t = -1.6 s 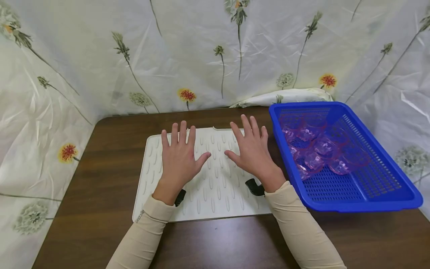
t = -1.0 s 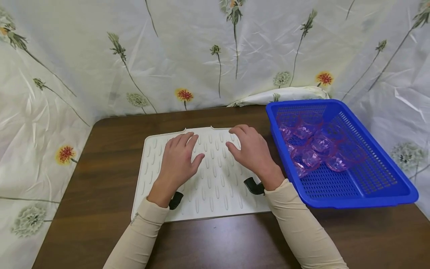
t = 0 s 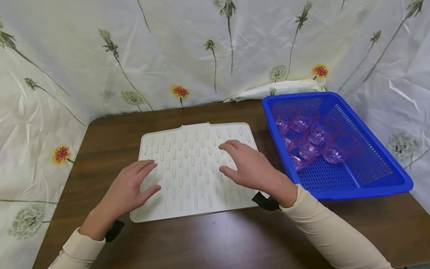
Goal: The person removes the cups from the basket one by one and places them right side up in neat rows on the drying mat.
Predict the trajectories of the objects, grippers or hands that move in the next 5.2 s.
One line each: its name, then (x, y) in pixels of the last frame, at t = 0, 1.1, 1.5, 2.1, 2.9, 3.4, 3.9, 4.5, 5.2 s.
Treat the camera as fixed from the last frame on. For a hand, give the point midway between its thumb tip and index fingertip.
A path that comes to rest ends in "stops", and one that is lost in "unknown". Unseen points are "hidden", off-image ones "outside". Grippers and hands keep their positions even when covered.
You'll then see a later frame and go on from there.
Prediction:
left hand: (169, 174) (155, 200) stops
right hand: (228, 156) (293, 124) (310, 114) (305, 116) (317, 121) (342, 134) (344, 146) (341, 150) (341, 148)

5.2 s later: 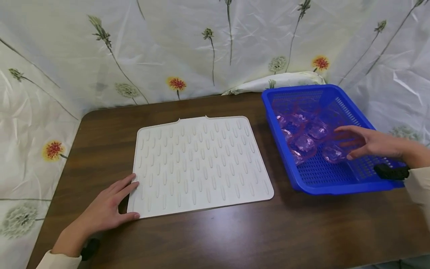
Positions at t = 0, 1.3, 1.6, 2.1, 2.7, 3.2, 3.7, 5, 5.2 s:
pink translucent cup: (341, 147) (300, 83) (274, 85) (220, 102) (186, 118) (172, 125) (163, 128) (154, 133) (154, 132)
right hand: (342, 143) (302, 81) (275, 82) (226, 99) (194, 116) (180, 121) (172, 125) (165, 130) (165, 130)

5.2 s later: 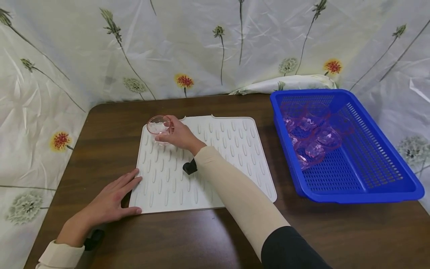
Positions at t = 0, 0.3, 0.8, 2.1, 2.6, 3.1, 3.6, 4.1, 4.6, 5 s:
right hand: (170, 128) (171, 127) (175, 112) (293, 115) (311, 132) (315, 140) (318, 146) (316, 154) (311, 156) (309, 156)

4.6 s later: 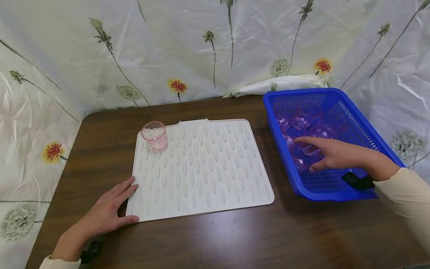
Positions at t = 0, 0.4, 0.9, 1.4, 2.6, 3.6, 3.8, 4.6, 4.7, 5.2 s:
pink translucent cup: (303, 157) (303, 156) (303, 158) (304, 159) (302, 108) (222, 100) (208, 108) (183, 125) (181, 126) (180, 130)
right hand: (305, 155) (303, 155) (304, 156) (305, 158) (306, 103) (229, 97) (216, 105) (191, 123) (190, 124) (188, 128)

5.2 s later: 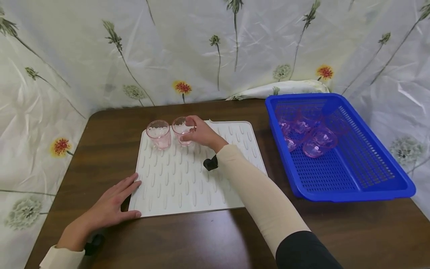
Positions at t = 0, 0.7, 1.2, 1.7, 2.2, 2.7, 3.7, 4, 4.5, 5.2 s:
right hand: (192, 128) (193, 129) (193, 129) (198, 130) (214, 116) (282, 117) (300, 132) (300, 137) stops

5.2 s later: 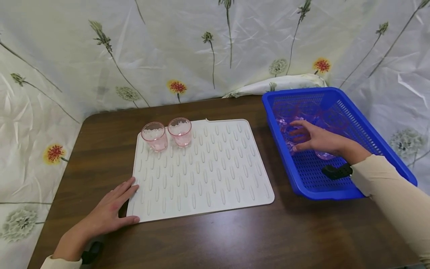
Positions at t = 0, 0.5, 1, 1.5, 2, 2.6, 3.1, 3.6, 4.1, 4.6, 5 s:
pink translucent cup: (295, 140) (305, 116) (279, 99) (234, 91) (213, 107) (208, 125) (206, 129) stops
right hand: (296, 136) (308, 111) (282, 93) (242, 86) (222, 102) (216, 122) (214, 126) (214, 127) (214, 128) (218, 116) (228, 100)

